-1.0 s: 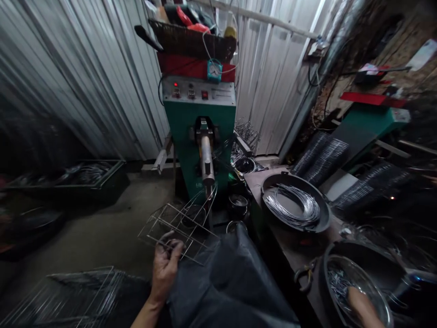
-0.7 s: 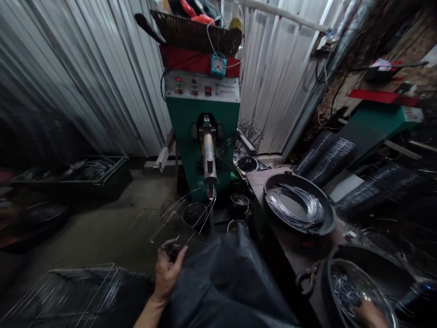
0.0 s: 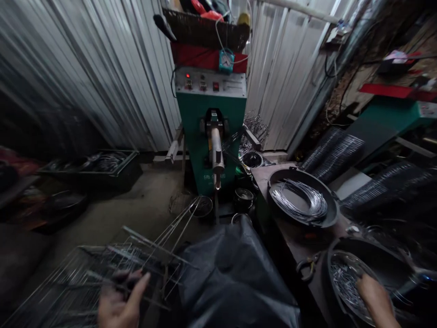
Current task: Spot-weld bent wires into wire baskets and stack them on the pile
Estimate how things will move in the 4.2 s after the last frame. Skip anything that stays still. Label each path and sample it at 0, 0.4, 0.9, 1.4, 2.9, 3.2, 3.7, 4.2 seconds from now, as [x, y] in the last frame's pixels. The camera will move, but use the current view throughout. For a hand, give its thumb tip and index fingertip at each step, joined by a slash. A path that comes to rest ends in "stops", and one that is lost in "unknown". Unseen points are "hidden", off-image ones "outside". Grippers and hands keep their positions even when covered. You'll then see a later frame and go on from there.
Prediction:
wire basket frame: [147, 261] [192, 225] [201, 227] [198, 225] [199, 218] stops
small bent wire piece: hidden [237, 220] [228, 202] [223, 200] [227, 189] [223, 186] stops
left hand: [149, 281]/[136, 274] [185, 223]/[173, 214] [195, 230]/[182, 221] [193, 227]/[181, 219] [193, 216]/[181, 211] [193, 215]/[181, 210] [193, 215]/[181, 210] [190, 213]/[178, 206]
right hand: [358, 279]/[358, 285] [238, 217]/[241, 222] [228, 199]/[227, 207] [222, 198]/[221, 204] [226, 188]/[224, 191] stops

